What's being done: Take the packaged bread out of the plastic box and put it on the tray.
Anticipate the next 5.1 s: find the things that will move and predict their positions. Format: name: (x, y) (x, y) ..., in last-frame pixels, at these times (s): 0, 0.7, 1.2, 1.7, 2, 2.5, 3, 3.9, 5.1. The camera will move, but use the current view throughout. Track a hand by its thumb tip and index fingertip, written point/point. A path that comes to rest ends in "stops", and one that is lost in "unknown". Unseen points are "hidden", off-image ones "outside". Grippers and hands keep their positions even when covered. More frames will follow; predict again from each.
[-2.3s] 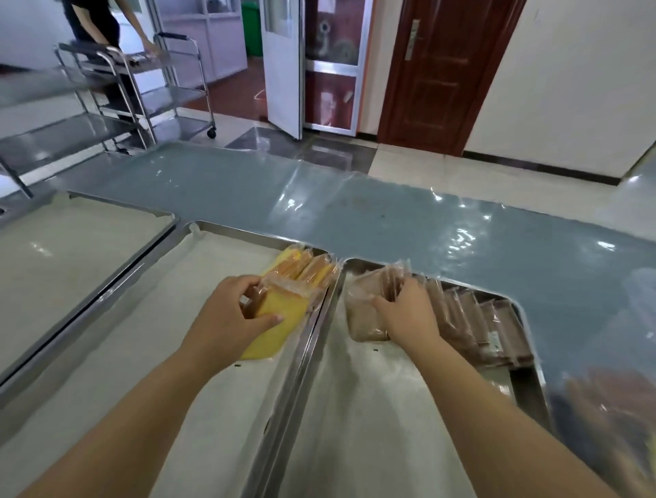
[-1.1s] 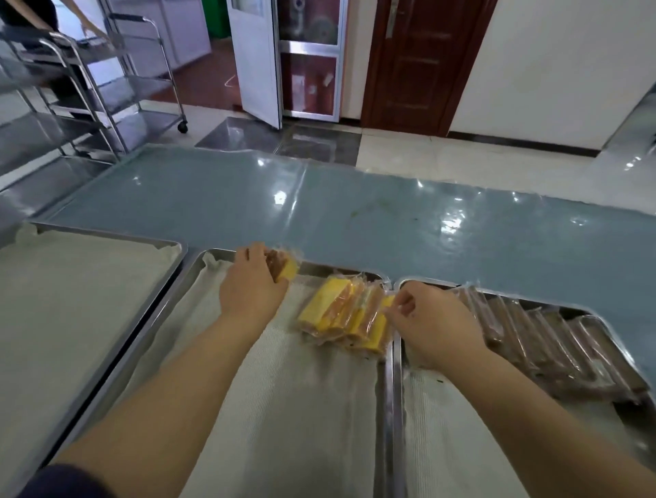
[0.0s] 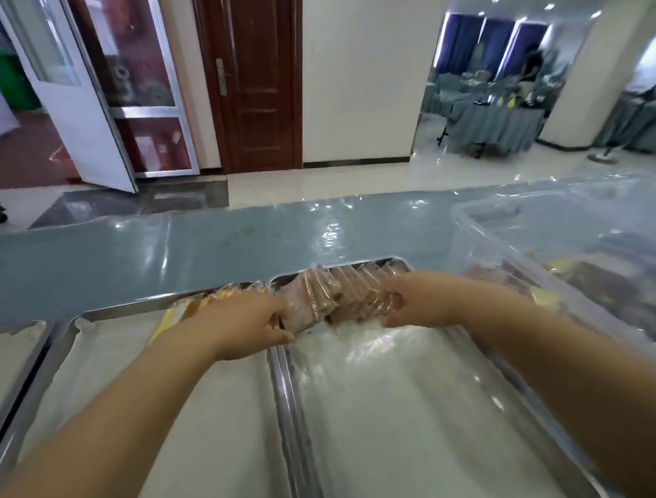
pair of packaged yellow bread slices: hidden (612, 366) (612, 366) (586, 370) (596, 364) outside outside outside outside
pair of packaged yellow bread slices: hidden (533, 308) (533, 308) (533, 308) (533, 308) (533, 308) (545, 304) (529, 320) (546, 311)
left hand: (296, 335)/(288, 324) (562, 288)/(543, 278) (614, 313)/(590, 299) (583, 325)/(561, 311) (584, 326)/(564, 311) (585, 318)/(557, 304) (569, 316)/(559, 298) (555, 314)/(532, 285) (564, 309)/(536, 283)
right hand: (382, 322)/(385, 306) (625, 274)/(602, 250) (623, 332)/(599, 314) (598, 380)/(595, 359) (603, 365)/(583, 340) (639, 286)/(636, 271) (649, 271)/(650, 258) (647, 273)/(649, 259) (644, 277)/(638, 265)

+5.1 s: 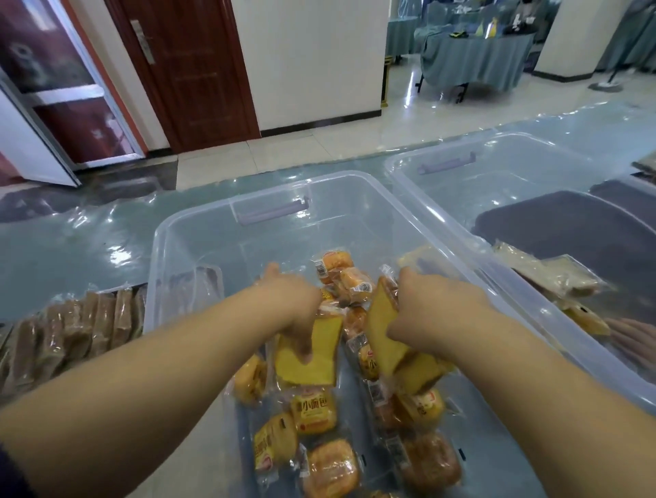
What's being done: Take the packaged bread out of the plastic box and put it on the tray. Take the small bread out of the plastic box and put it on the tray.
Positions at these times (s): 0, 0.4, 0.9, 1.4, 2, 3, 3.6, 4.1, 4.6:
pair of packaged yellow bread slices: (398, 337) (362, 288) outside outside outside outside outside stops
pair of packaged yellow bread slices: (310, 351) (274, 271) outside outside outside outside outside stops
left hand: (312, 355)/(305, 312) (286, 281)/(248, 254) outside outside outside outside outside outside outside
right hand: (397, 312)/(400, 291) (356, 260)/(379, 251) outside outside outside outside outside outside outside/(71, 383)

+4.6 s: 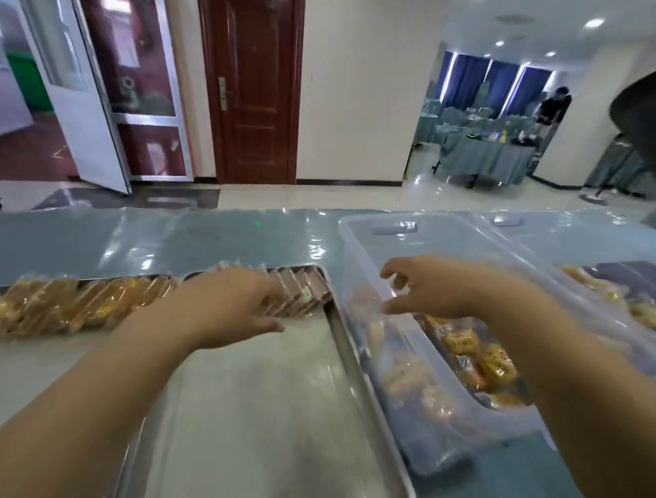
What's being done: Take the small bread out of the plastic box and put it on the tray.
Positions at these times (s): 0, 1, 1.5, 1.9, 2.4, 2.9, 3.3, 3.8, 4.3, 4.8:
pair of small buns with yellow labels: hidden (485, 354) (472, 348) (471, 332) (507, 332) (503, 332) (503, 333) (505, 329) (485, 268) (398, 225)
pair of small buns with yellow labels: hidden (415, 370) (415, 370) (415, 370) (420, 372) (421, 361) (417, 370) (421, 373) (435, 264) (324, 241)
left hand: (291, 323)/(279, 308) (437, 318)/(429, 310) (425, 317)/(416, 312) (415, 329)/(408, 323) (402, 374)/(424, 377) (418, 364)/(433, 355) (425, 377)/(428, 336) (437, 377)/(438, 354) (449, 272)/(438, 216) (341, 236)/(296, 198)
right hand: (376, 305)/(376, 274) (492, 359)/(484, 344) (467, 355)/(454, 339) (462, 343)/(448, 319) (496, 337)/(479, 314) (489, 331)/(476, 314) (490, 331)/(479, 313) (490, 330)/(483, 307) (476, 271)/(476, 249) (382, 229)/(401, 177)

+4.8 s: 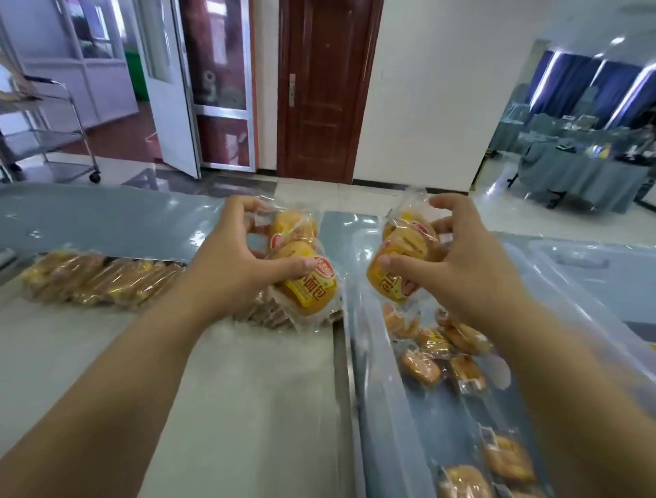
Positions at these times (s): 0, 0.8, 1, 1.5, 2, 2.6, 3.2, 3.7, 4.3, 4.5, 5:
pair of small buns with yellow labels: (404, 257) (113, 351) (46, 350) outside outside outside outside outside hidden hidden hidden
pair of small buns with yellow labels: (300, 265) outside outside outside outside outside outside outside hidden hidden hidden
left hand: (316, 263)/(279, 207) outside outside outside outside outside outside outside (177, 327)/(183, 307) (265, 310)/(271, 293) (473, 342)/(461, 324)
right hand: (378, 260)/(421, 194) (45, 360)/(105, 299) outside/(37, 300) outside outside outside outside (11, 412)/(71, 356) (261, 356)/(285, 322) (368, 326)/(387, 297) (517, 434)/(503, 397)

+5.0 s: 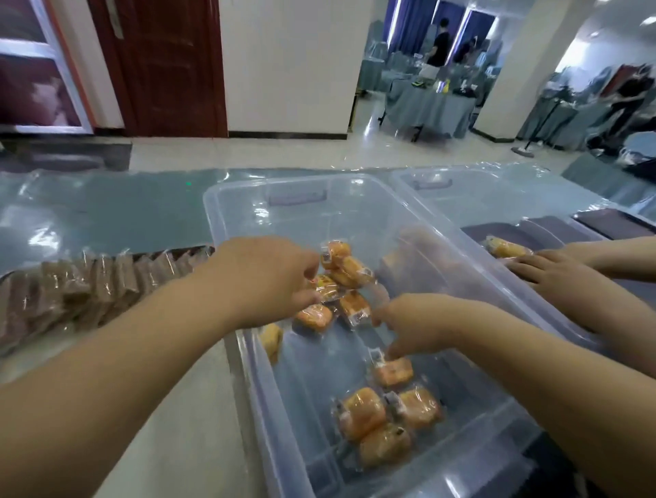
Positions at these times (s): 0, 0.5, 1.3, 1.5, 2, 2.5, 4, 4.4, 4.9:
pair of small buns with barcode wrappers: (375, 394) (374, 396) (358, 410) (370, 393) (399, 323) (408, 320) (373, 232) outside outside
small bun with yellow label: (271, 342) (271, 342) (271, 342) (271, 342) (272, 349) (263, 356) (252, 186) outside outside
left hand: (330, 285)/(320, 268) (318, 310)/(303, 301) (313, 321)/(295, 309) (308, 323)/(294, 309) (281, 353)/(296, 315) (273, 349)/(268, 333) (270, 222)/(249, 169) outside outside
right hand: (386, 352)/(374, 322) (395, 377)/(376, 360) (358, 427)/(330, 393) (366, 407)/(344, 375) (381, 340)/(376, 317) (386, 335)/(384, 312) (348, 252)/(366, 220) (114, 282)/(173, 194) outside

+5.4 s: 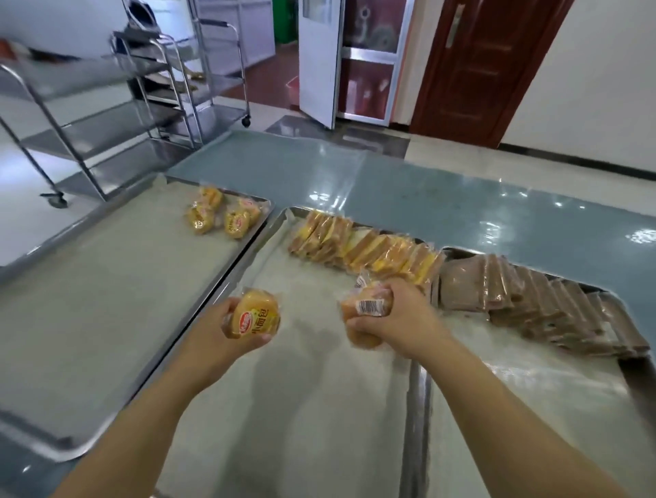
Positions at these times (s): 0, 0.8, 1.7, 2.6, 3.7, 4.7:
pair of small buns with barcode wrappers: (366, 315) (141, 179) (142, 172) (137, 196) hidden hidden
small bun with yellow label: (254, 315) (110, 182) (130, 181) (102, 197) hidden hidden
left hand: (272, 338)/(256, 311) (144, 210)/(134, 197) (147, 197)/(141, 191) (273, 307)/(275, 283) outside outside
right hand: (346, 324)/(372, 292) (158, 209)/(185, 188) (176, 192)/(182, 185) (344, 323)/(367, 298) outside outside

